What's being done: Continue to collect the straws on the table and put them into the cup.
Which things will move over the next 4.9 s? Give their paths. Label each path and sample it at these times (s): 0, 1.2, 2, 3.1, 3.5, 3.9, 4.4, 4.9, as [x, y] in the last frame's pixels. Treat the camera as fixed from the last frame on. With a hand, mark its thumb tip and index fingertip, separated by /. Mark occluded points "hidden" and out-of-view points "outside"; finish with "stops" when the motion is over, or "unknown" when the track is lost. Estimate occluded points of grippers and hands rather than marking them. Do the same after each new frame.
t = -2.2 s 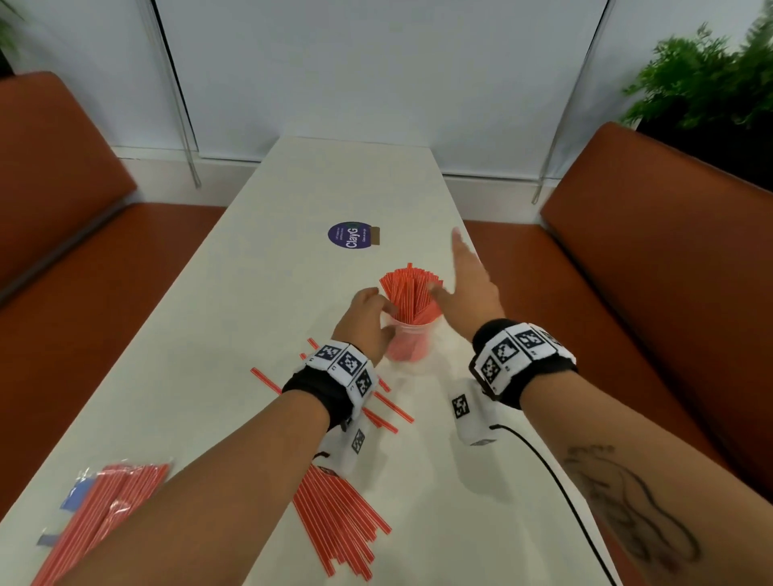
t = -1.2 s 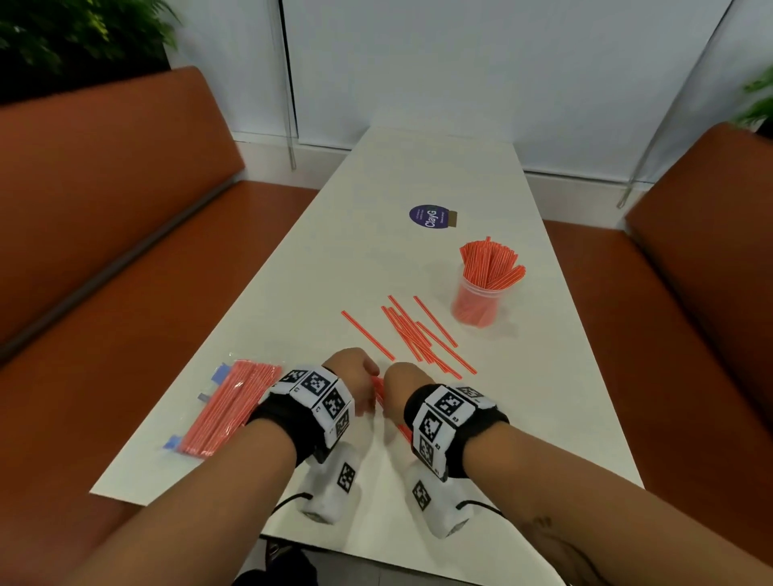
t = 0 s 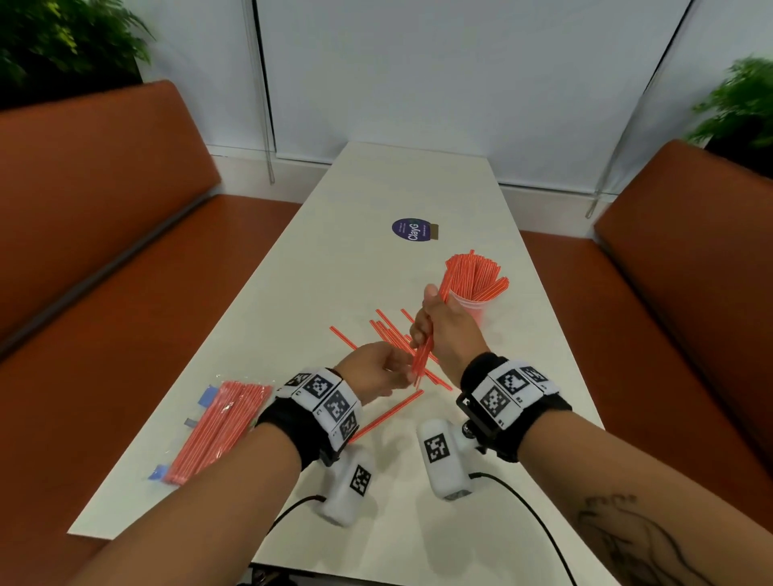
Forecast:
large bunch of red straws: [431, 326] [400, 288] [405, 307] [328, 358] [395, 349] [400, 342] [424, 365] [451, 330]
left hand: [415, 376]/[413, 368] [390, 251]/[404, 267] [414, 289]/[415, 313] [327, 319]/[340, 326] [395, 309]/[416, 330] [380, 292]/[395, 314] [445, 325]/[432, 350] [471, 337]/[462, 346]
right hand: [424, 284]/[424, 315] [440, 371]/[412, 341] [428, 286]/[422, 205] [415, 403]/[408, 402] [393, 343]/[404, 354] [411, 402]/[405, 387] [424, 303]/[434, 246] [449, 312]/[445, 303]

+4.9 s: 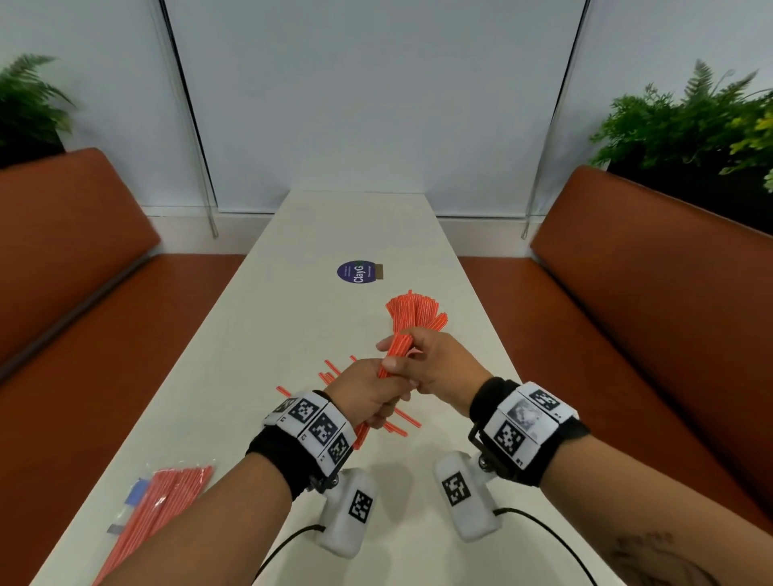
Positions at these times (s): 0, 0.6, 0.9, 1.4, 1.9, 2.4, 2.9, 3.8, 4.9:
large bunch of red straws: [380, 384] [429, 306] hidden hidden hidden hidden hidden hidden hidden
small bunch of red straws: [368, 401] [368, 401] [368, 401] [368, 401] [368, 401] [368, 401] [326, 394] [333, 381] [324, 356]
single red straw: [286, 394] [286, 394] [286, 394] [286, 394] [286, 382] [286, 371] hidden hidden hidden
left hand: [411, 381]/[402, 394] [387, 293]/[383, 281] [399, 324]/[398, 294] [409, 317]/[403, 290] [348, 339]/[342, 321] [315, 418]/[309, 399] [307, 387]/[303, 388] [335, 397]/[336, 406] [318, 324]/[331, 341]
right hand: [384, 361]/[381, 352] [428, 285]/[432, 287] [401, 320]/[408, 320] [415, 316]/[424, 291] [388, 340]/[394, 316] [361, 410]/[379, 392] [324, 407]/[344, 393] [344, 402]/[345, 411] [378, 375]/[359, 402]

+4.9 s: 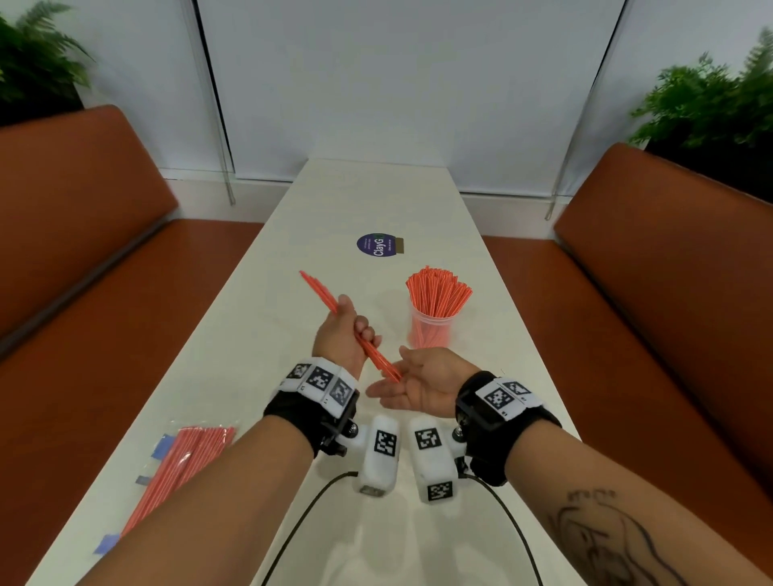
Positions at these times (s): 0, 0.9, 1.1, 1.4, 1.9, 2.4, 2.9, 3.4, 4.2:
small bunch of red straws: [350, 326] [367, 364] [377, 359] [395, 340] [416, 296] [409, 311] [460, 264] hidden hidden
left hand: [341, 294]/[355, 312] [391, 330]/[383, 347] [404, 341]/[398, 351] [416, 343]/[403, 346] [373, 332]/[408, 357] [379, 329]/[414, 344] [393, 317]/[392, 309] [404, 299]/[411, 258] [427, 302]/[437, 272]
right hand: [401, 349]/[381, 375] [375, 317]/[361, 286] [373, 319]/[364, 321] [395, 287]/[387, 315] [428, 238]/[419, 262] [394, 292]/[389, 300] [449, 250]/[448, 258] [449, 283]/[455, 256] [452, 302]/[457, 270]

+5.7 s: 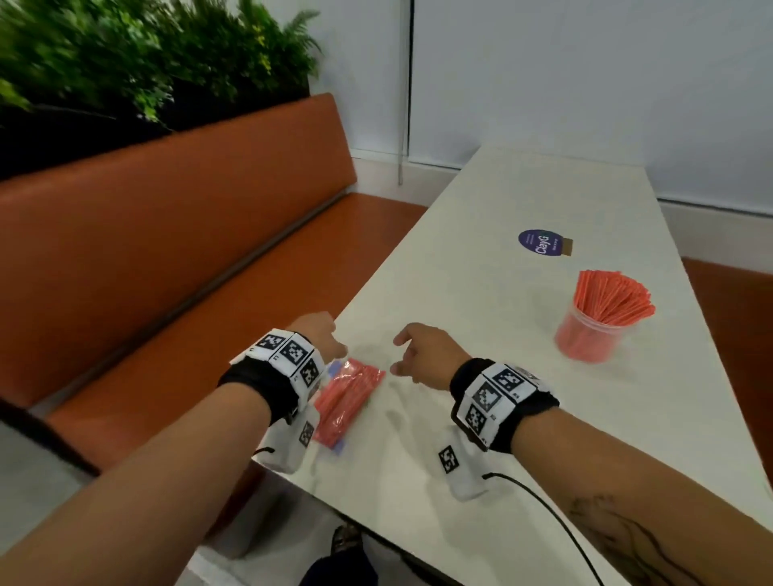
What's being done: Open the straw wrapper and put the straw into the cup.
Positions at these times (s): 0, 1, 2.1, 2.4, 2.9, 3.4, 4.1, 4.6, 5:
thick bundle of red straws: [345, 400] [441, 364] [554, 401] [543, 404] [543, 398] [555, 407] [634, 344] [645, 361] [685, 306]
clear plastic straw wrapper with blue labels: [343, 402] [438, 365] [558, 406] [546, 425] [545, 421] [537, 446] [523, 437] [499, 438] [499, 438]
left hand: [348, 347]/[332, 328] [431, 385]/[440, 360] [541, 392]/[538, 386] [531, 424]/[531, 417] [559, 433]/[555, 416] [563, 442]/[566, 428] [525, 420]/[528, 412] [513, 397]/[495, 360] [570, 318]/[575, 292]
right hand: [389, 368]/[395, 344] [442, 369]/[466, 330] [577, 405]/[579, 392] [569, 428]/[570, 428] [569, 425]/[559, 390] [534, 394]/[529, 381] [655, 293]/[632, 318] [666, 309]/[652, 335] [704, 251]/[689, 278]

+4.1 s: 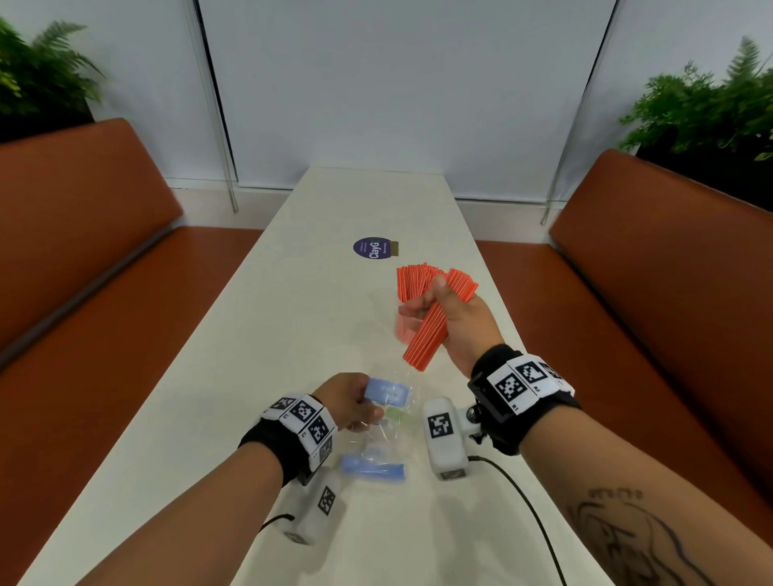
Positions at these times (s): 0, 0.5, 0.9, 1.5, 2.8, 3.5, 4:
thick bundle of red straws: [440, 320] [451, 332] [466, 279] [422, 270] hidden hidden hidden
clear plastic straw wrapper with blue labels: [379, 430] [361, 439] stops
left hand: [377, 414]/[377, 406] [364, 396]/[345, 367] [394, 311]/[395, 288] [402, 307]/[401, 307] [419, 303]/[408, 256] [396, 285]/[395, 256] [384, 284]/[382, 255]
right hand: [437, 277]/[425, 300] [447, 288]/[442, 311] [461, 238]/[456, 260] [413, 240]/[411, 256] [416, 269]/[414, 257] [436, 285]/[452, 251] [435, 281]/[449, 244]

